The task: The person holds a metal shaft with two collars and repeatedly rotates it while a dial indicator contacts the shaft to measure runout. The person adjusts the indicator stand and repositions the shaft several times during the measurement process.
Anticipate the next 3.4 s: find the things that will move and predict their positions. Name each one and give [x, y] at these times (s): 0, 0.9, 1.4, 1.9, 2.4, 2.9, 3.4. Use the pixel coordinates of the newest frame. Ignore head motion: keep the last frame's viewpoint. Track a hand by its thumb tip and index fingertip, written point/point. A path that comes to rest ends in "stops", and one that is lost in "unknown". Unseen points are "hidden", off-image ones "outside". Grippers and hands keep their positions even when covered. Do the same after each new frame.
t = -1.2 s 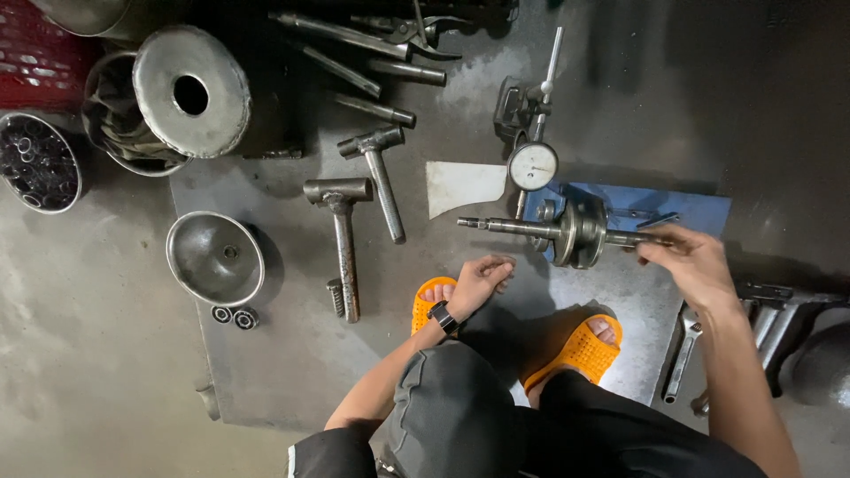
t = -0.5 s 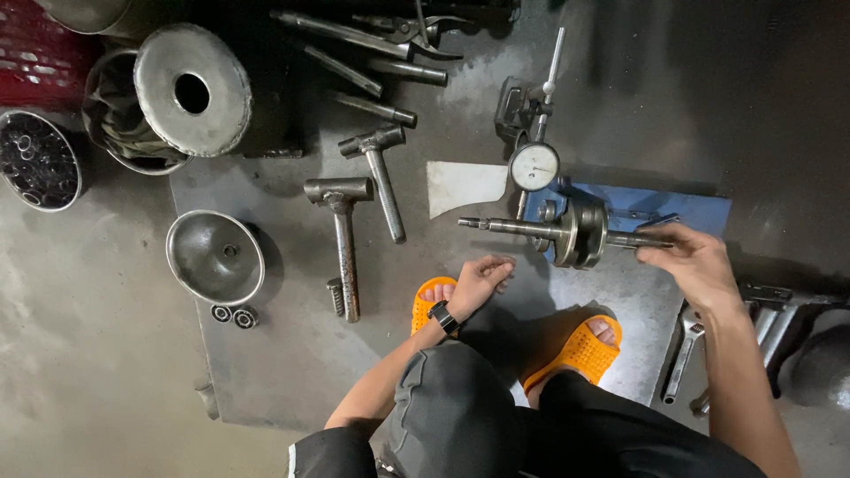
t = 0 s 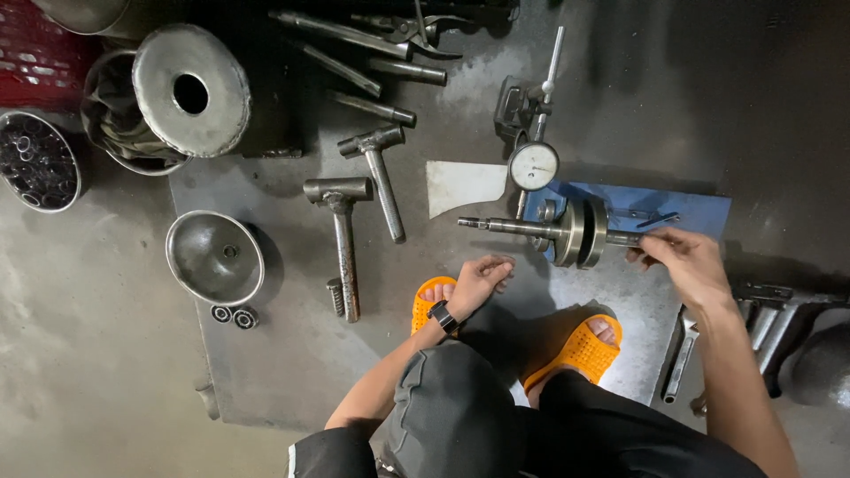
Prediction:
metal crankshaft with two collars: [575, 234] [575, 233] [575, 233] [576, 234] [577, 235] [576, 233] [629, 318]
left hand: [509, 266]/[514, 265] [509, 267]/[514, 264] [509, 266]/[513, 264] [508, 267]/[512, 264] [506, 259]/[510, 251] [517, 233]/[518, 241] [605, 317]/[573, 314]
right hand: [643, 246]/[633, 245] [641, 253]/[638, 221] [635, 258]/[639, 232] [640, 247]/[636, 239] [659, 237]/[642, 220] [618, 247]/[617, 229] [628, 335]/[637, 337]

